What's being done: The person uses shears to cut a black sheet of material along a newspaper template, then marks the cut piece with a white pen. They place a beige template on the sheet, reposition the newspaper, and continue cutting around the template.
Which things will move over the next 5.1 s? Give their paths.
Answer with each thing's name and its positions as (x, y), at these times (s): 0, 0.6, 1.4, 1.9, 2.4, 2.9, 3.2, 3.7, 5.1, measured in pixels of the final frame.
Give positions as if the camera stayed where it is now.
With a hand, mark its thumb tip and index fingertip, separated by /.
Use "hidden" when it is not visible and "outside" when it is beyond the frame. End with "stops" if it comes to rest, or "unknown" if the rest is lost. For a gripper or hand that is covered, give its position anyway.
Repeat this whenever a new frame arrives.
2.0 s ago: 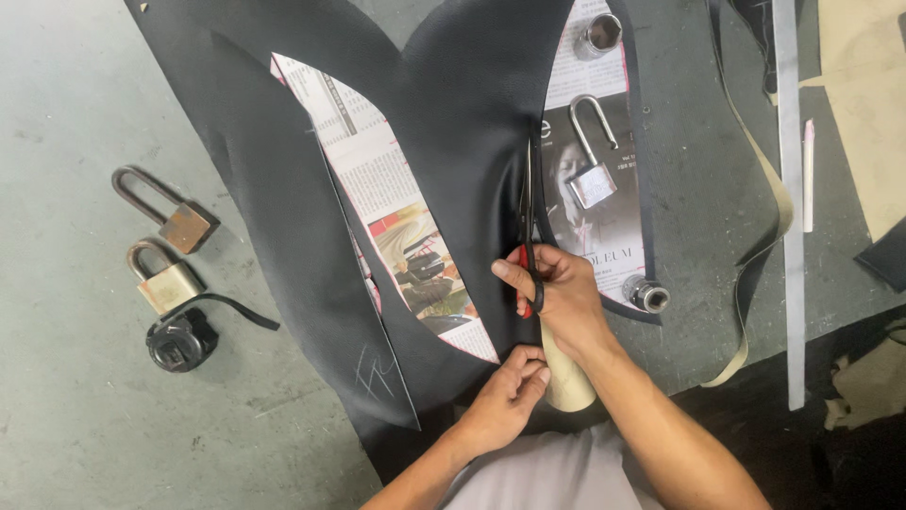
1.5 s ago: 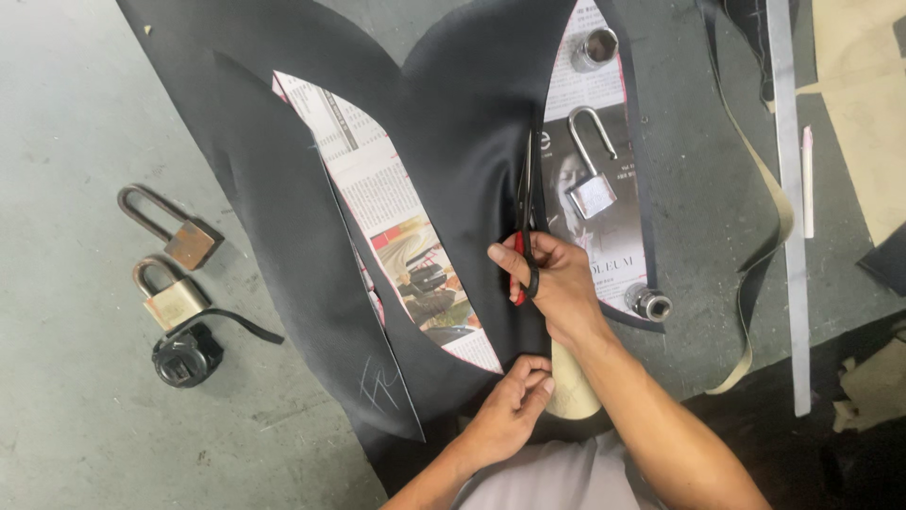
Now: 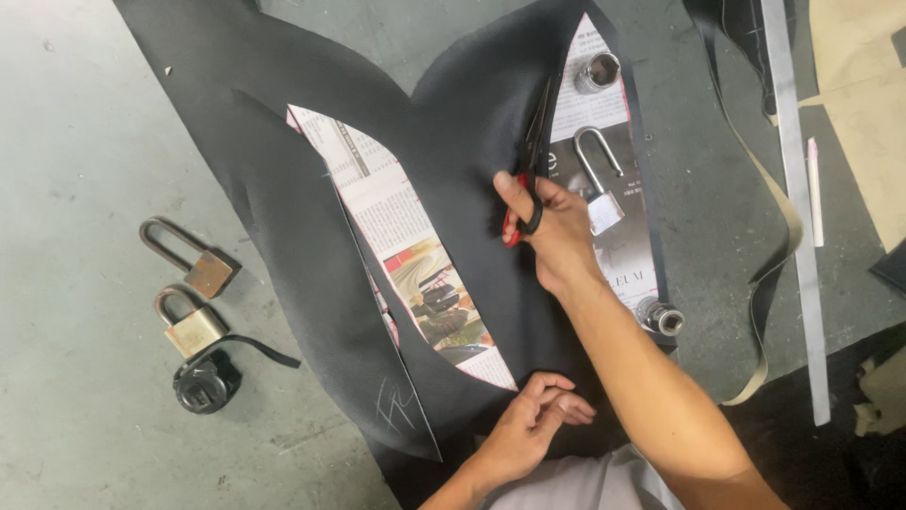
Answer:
shears with red and black handles: (529, 167) (532, 148) (538, 123) (540, 106) (531, 126) (715, 244) (720, 238) (758, 243) (771, 245)
chrome socket: (661, 319) (661, 319) (661, 319) (661, 319) (661, 319) (661, 319) (661, 319) (661, 319) (719, 159)
large black sheet of material: (464, 220) (464, 220) (464, 220) (464, 220) (475, 228) (520, 230) (514, 253) (500, 319) (500, 319)
left hand: (566, 400)/(571, 391) (567, 401)/(572, 392) (566, 401)/(570, 391) (566, 400)/(571, 390) (566, 388)/(571, 378) (580, 363)/(585, 346) (580, 365)/(581, 352) (637, 354)/(611, 322) (613, 334)/(613, 305)
right hand: (502, 181)/(505, 195) (506, 156)/(509, 175) (506, 129)/(512, 154) (515, 108)/(520, 145) (494, 148)/(499, 159) (695, 294)/(693, 276) (702, 289)/(707, 277) (730, 294)/(753, 274) (714, 189)/(725, 150)

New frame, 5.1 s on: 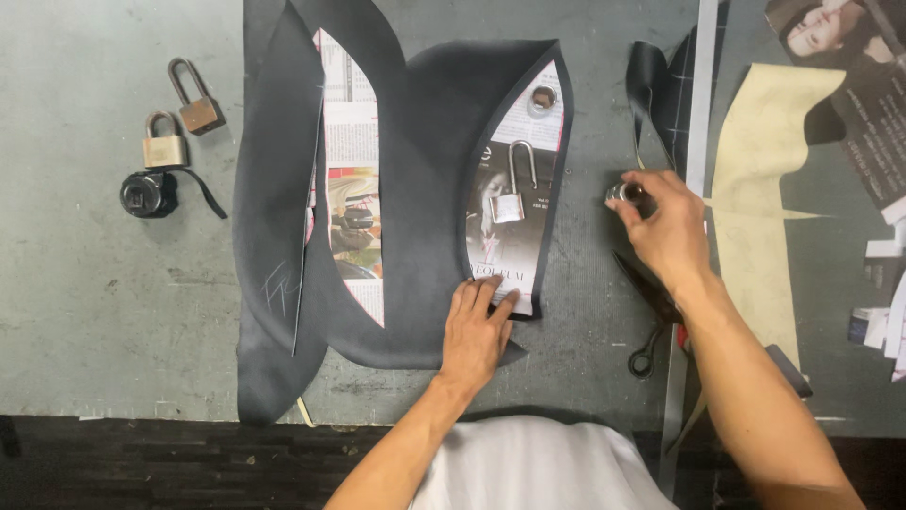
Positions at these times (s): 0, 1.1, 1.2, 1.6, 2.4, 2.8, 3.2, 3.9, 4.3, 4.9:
white marking pen: (701, 261) (701, 261) (701, 261) (701, 261) (678, 280) (652, 320) (595, 340) (626, 342) (575, 337) (583, 337)
open silver padlock: (508, 203) (584, 90) (593, 88) (609, 121) stops
leaf-shaped newspaper template with a woman's portrait: (512, 187) (512, 187) (512, 187) (511, 231) (481, 218) (412, 196) (410, 212) stops
left hand: (506, 324)/(514, 290) (514, 351)/(521, 308) (526, 360)/(522, 311) (491, 269)/(466, 236) (448, 253)/(436, 225) (399, 246)/(384, 215) (517, 306)/(499, 263) (548, 328)/(525, 265) (544, 367)/(522, 266) (543, 373)/(521, 266)
right hand: (611, 202)/(623, 172) (584, 115)/(570, 80) (600, 110)/(595, 73) (702, 256)/(707, 248) (688, 326)/(690, 294) (652, 360)/(636, 329) (596, 349)/(584, 334) (622, 329)/(618, 306) (554, 328)/(552, 314) (563, 328)/(560, 313)

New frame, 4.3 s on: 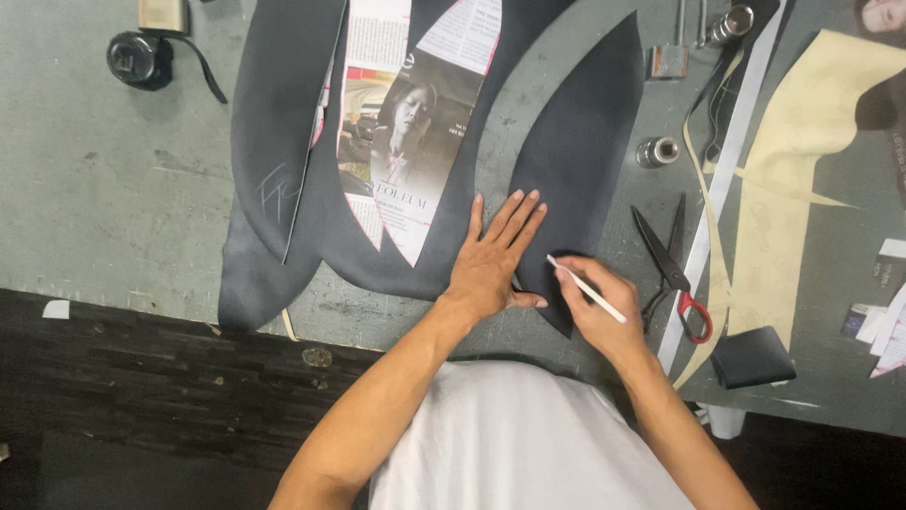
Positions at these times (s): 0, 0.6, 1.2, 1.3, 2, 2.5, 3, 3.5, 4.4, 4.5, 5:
white marking pen: (586, 289) (598, 287) (606, 290) (600, 283) (757, 319) (784, 325) (767, 298) (600, 275) (562, 254) (569, 232) (599, 228)
long thin black and beige offcut strip: (712, 234) (712, 234) (712, 234) (712, 234) (712, 234) (727, 283) (699, 238) (588, 222) (602, 216) (602, 198) (638, 200)
right hand: (561, 278)/(561, 264) (571, 279)/(571, 264) (568, 285)/(567, 267) (566, 277)/(565, 258) (717, 301)/(723, 287) (724, 313)/(749, 298) (714, 300)/(743, 271) (574, 278)/(579, 254) (547, 269)/(558, 256) (559, 237)/(566, 231) (577, 230)/(596, 229)

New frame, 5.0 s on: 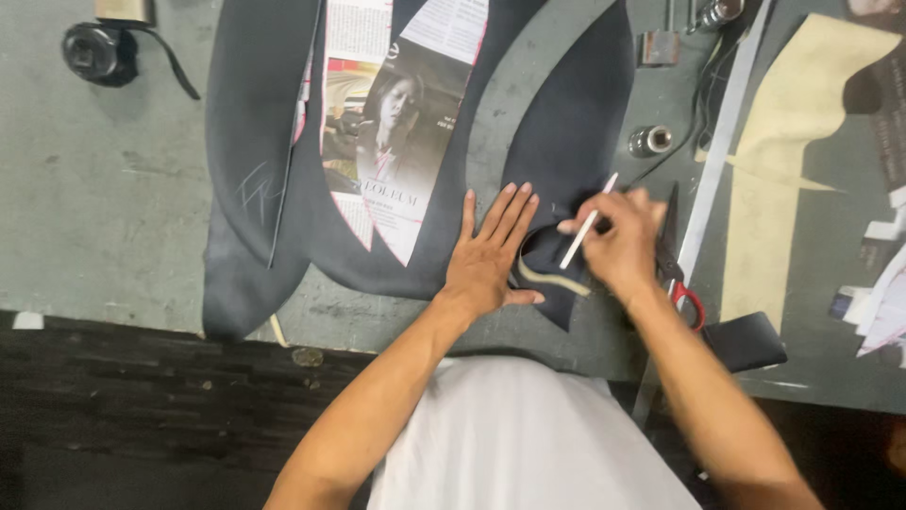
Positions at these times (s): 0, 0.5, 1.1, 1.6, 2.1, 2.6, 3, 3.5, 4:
white marking pen: (589, 221) (578, 232) (561, 234) (667, 212) (675, 268) (562, 289) (584, 285) (603, 279) (659, 266)
long thin black and beige offcut strip: (623, 193) (629, 180) (627, 177) (623, 179) (784, 154) stops
left hand: (536, 304)/(530, 194) (532, 305)/(526, 191) (535, 295)/(532, 185) (540, 294)/(533, 183) (544, 302)/(538, 189) (534, 299)/(541, 191) (543, 301)/(541, 190) (539, 295)/(546, 184) (549, 289)/(555, 174)
right hand: (564, 224)/(582, 223) (559, 233)/(573, 232) (535, 233)/(551, 230) (658, 199)/(671, 190) (651, 248)/(631, 240) (543, 271)/(540, 256) (559, 274)/(555, 261) (575, 269)/(570, 255) (636, 251)/(640, 237)

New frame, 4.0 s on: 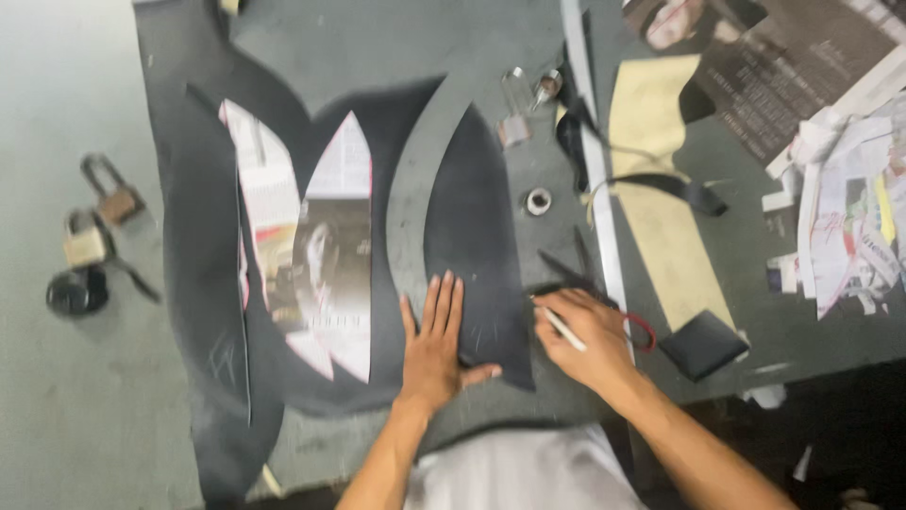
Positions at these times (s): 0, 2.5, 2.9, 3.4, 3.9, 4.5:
white marking pen: (559, 324) (716, 296) (676, 284) (634, 286) (608, 285) (608, 285)
leaf-shaped newspaper template with a woman's portrait: (334, 248) (334, 248) (334, 248) (334, 248) (359, 268) (506, 332)
right hand: (545, 317)/(543, 304) (682, 294)/(688, 274) (666, 292)/(664, 251) (665, 288)/(629, 244) (546, 334)/(540, 297) (532, 318)/(525, 295)

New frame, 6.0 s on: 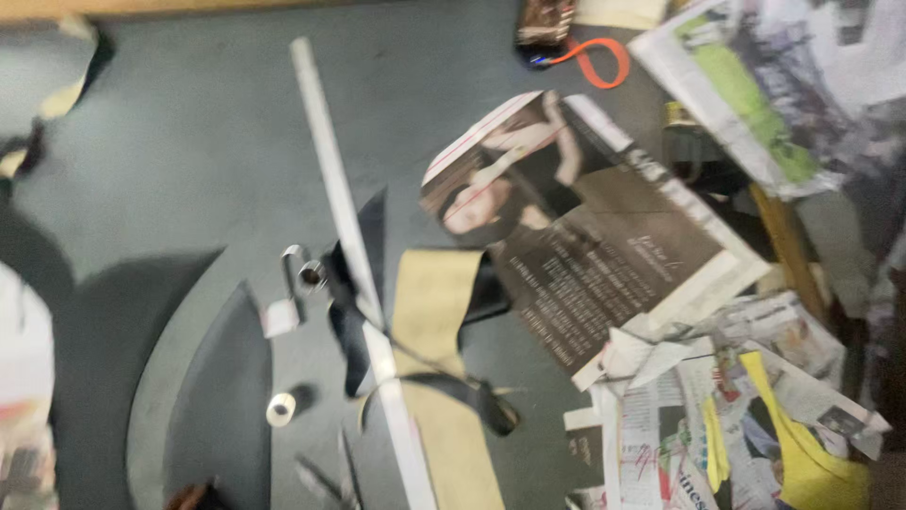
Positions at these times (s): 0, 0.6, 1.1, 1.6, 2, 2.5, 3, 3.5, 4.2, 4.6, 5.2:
leaf-shaped black piece with beige backing: (221, 418) (221, 418) (257, 400) (198, 393) (5, 339) (122, 418) (148, 384) (135, 361) (136, 367) (145, 364) (145, 364)
left hand: (211, 458)/(187, 434) (195, 473)/(177, 449) (60, 459)/(9, 434) outside outside (83, 427)/(56, 381) (43, 306)/outside (106, 426)/(88, 350) (66, 396)/(17, 344) outside outside

